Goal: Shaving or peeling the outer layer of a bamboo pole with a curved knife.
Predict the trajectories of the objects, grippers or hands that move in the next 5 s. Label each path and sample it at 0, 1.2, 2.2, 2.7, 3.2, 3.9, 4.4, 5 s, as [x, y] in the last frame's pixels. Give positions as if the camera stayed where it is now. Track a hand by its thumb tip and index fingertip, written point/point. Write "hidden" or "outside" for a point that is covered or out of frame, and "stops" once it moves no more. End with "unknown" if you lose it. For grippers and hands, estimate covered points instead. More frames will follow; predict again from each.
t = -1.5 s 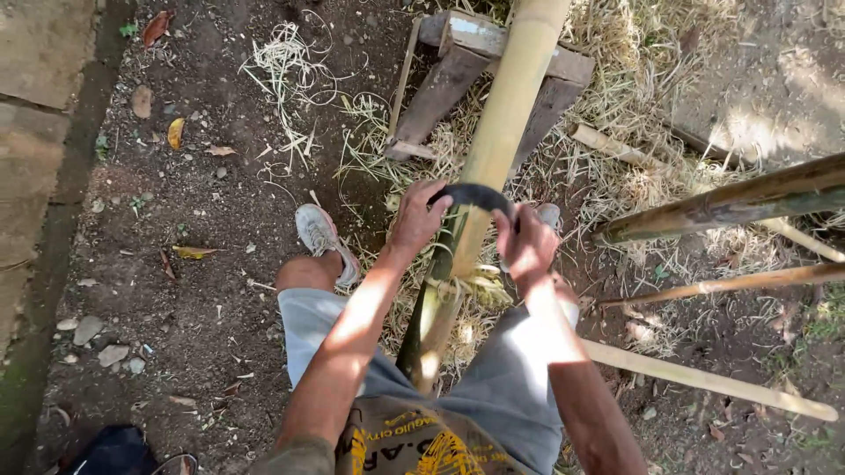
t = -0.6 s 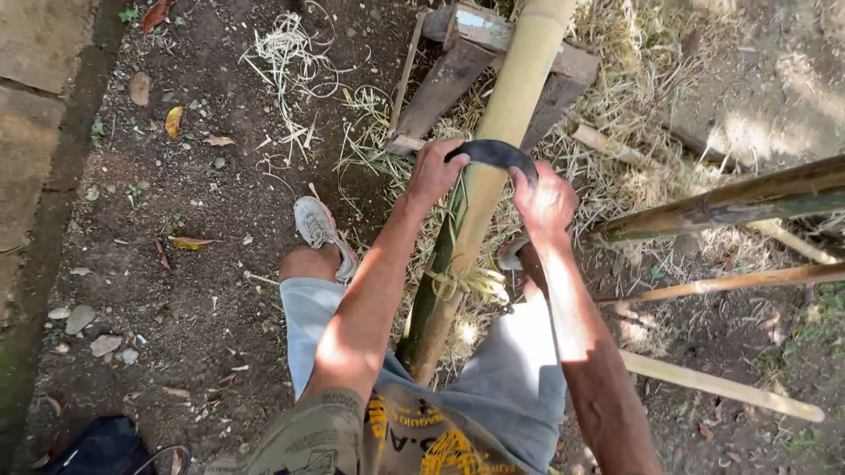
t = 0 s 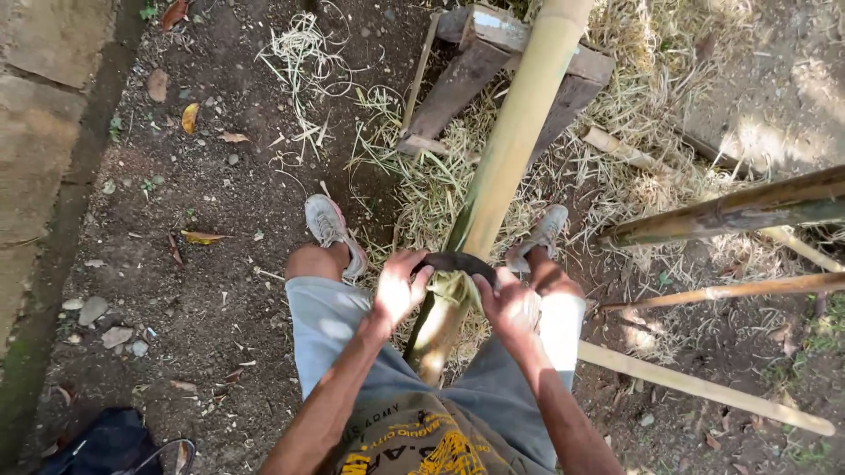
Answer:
curved knife: [465, 263] [517, 187] [516, 176] [486, 272] [520, 167] [497, 216] [494, 234] [516, 171]
left hand: [426, 267]/[425, 255] [510, 155]/[514, 135] [488, 163]/[481, 159] [455, 275]/[450, 271] [481, 164]/[477, 155] [463, 213]/[458, 208] [457, 230]/[453, 223] [479, 167]/[470, 166]
right hand: [477, 277]/[497, 285] [531, 208]/[528, 215] [521, 191]/[522, 199] [487, 281]/[492, 280] [531, 181]/[542, 165] [510, 227]/[513, 217] [506, 247]/[520, 244] [527, 187]/[538, 181]

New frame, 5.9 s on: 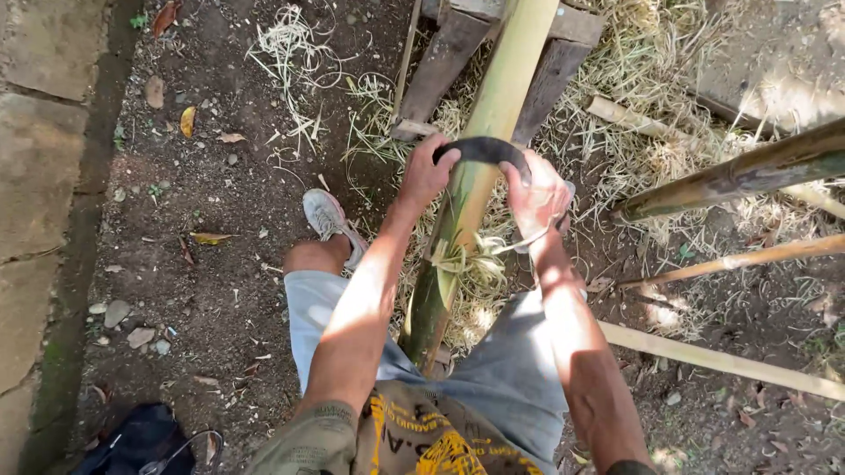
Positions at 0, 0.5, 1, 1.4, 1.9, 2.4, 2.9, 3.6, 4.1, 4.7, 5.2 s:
curved knife: [491, 149] [466, 242] [481, 199] [476, 216] [475, 200] [479, 178] [451, 237] [470, 158] [463, 190] [444, 235] [479, 128]
left hand: [454, 154]/[449, 151] [426, 248]/[424, 243] [446, 201]/[442, 193] [438, 218]/[435, 219] [441, 200]/[437, 198] [445, 181]/[443, 187] [420, 244]/[417, 246] [446, 165]/[446, 170] [437, 200]/[440, 205] [423, 247]/[423, 248] [449, 140]/[447, 146]
right hand: [506, 166]/[511, 155] [486, 265]/[490, 251] [496, 212]/[501, 214] [497, 227]/[498, 222] [498, 219]/[503, 198] [503, 185]/[503, 171] [483, 261]/[491, 229] [499, 167]/[500, 155] [485, 198]/[484, 181] [467, 241]/[463, 223] [502, 138]/[503, 124]

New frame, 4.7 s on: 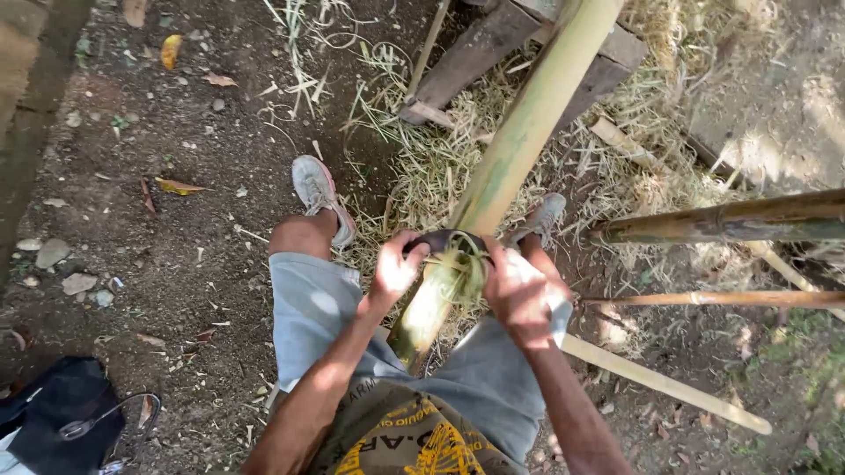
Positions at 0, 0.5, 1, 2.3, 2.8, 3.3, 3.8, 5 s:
curved knife: [457, 240] [517, 136] [464, 245] [518, 151] [456, 248] [515, 143] [455, 251] [508, 160]
left hand: [425, 244]/[424, 244] [479, 138]/[474, 144] [425, 242]/[418, 233] [475, 153]/[472, 145] [415, 250]/[413, 246] [475, 139]/[464, 136] [413, 246]/[408, 246] [475, 158]/[467, 152]
right hand: [491, 257]/[490, 236] [543, 154]/[546, 140] [488, 269]/[494, 245] [531, 170]/[541, 169] [467, 274]/[477, 266] [526, 165]/[539, 169] [471, 265]/[481, 262] [529, 185]/[529, 192]

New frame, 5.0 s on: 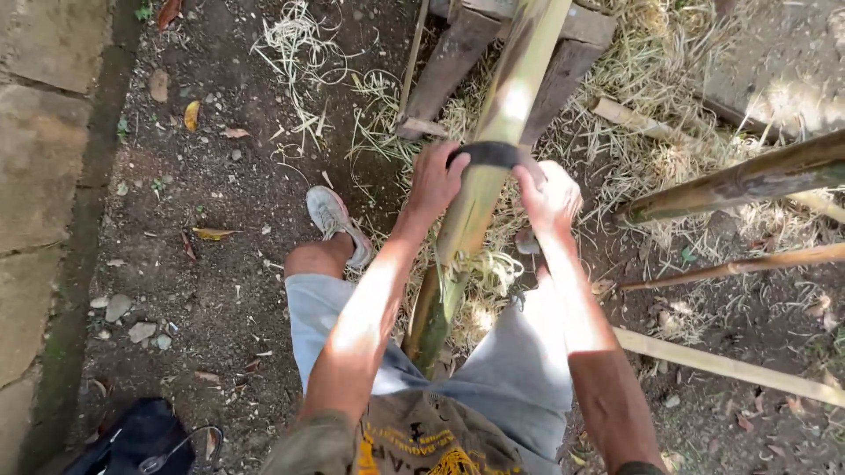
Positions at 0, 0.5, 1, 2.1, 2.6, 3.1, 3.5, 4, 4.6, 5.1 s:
curved knife: [496, 153] [466, 250] [480, 193] [468, 166] [459, 179] [473, 195] [514, 193] [566, 190] [494, 186] [489, 178]
thick partly peeled bamboo pole: [481, 185] [481, 185] [481, 185] [483, 165] [499, 144] [502, 169] [483, 204] stops
left hand: [465, 158]/[458, 155] [438, 240]/[431, 230] [454, 270]/[435, 235] [463, 316]/[436, 294] [467, 312]/[445, 288] [479, 308]/[455, 275] [475, 302]/[448, 262] [480, 224]/[469, 191] [445, 317]/[442, 300] [451, 183]/[446, 179]
right hand: [521, 172]/[524, 179] [494, 261]/[498, 256] [502, 224]/[503, 239] [469, 192]/[500, 202] [469, 206]/[497, 211] [479, 219]/[497, 226] [492, 237]/[504, 237] [540, 245]/[545, 253] [524, 227]/[525, 223] [517, 197]/[524, 198]

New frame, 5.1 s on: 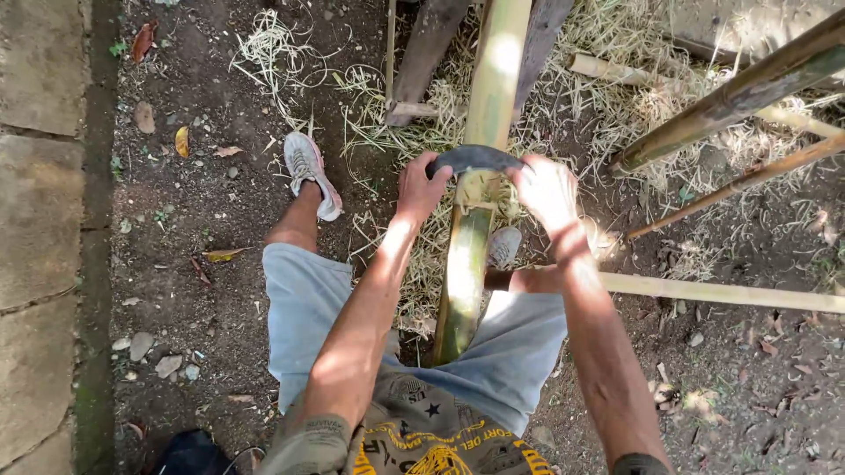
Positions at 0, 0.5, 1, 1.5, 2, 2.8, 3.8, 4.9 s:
curved knife: [483, 157] [478, 208] [482, 212] [480, 209] [474, 206] [472, 199] [467, 222] [472, 248]
left hand: [447, 169]/[441, 166] [440, 219]/[432, 214] [449, 206]/[437, 212] [446, 216]/[440, 218] [443, 211]/[437, 216] [441, 210]/[437, 217] [437, 233]/[436, 236] [440, 250]/[434, 252]
right hand: [513, 170]/[520, 170] [505, 218]/[517, 225] [515, 211]/[523, 219] [510, 215]/[520, 217] [505, 208]/[516, 215] [500, 207]/[517, 219] [505, 238]/[511, 222] [505, 250]/[513, 235]

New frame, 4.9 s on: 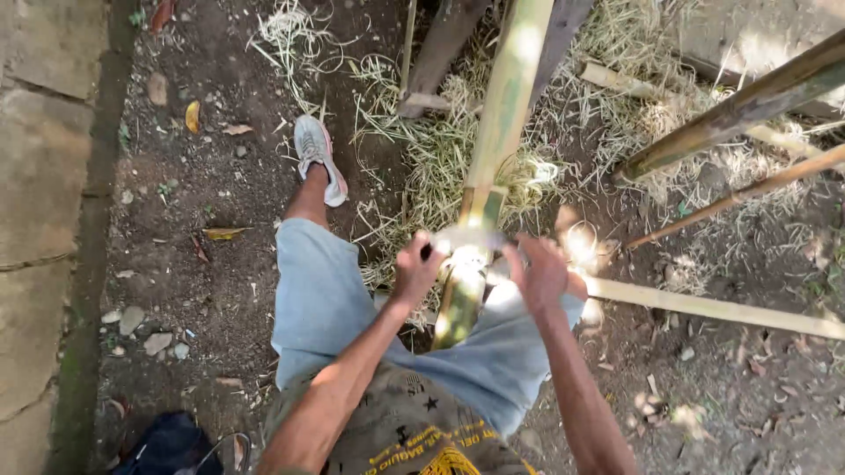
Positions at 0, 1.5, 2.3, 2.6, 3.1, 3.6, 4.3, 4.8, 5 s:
curved knife: [475, 237] [473, 237] [469, 236] [464, 173] [468, 176] [462, 174] [459, 182] [450, 187] [469, 174]
thick partly peeled bamboo pole: [488, 172] [488, 172] [488, 172] [506, 125] [504, 136] [511, 159] [492, 156] [496, 173] [490, 157]
left hand: [443, 237]/[436, 239] [435, 242]/[425, 245] [441, 247]/[427, 232] [467, 295]/[445, 258] [478, 305]/[454, 270] [482, 285]/[486, 277] [487, 284]/[463, 258] [487, 282]/[477, 256] [478, 259]/[453, 231]
right hand: [509, 242]/[518, 227] [497, 250]/[507, 240] [487, 259]/[494, 246] [482, 227]/[498, 212] [469, 229]/[486, 228] [471, 217]/[510, 209] [474, 227]/[490, 217] [471, 221]/[495, 222] [495, 222]/[509, 217]

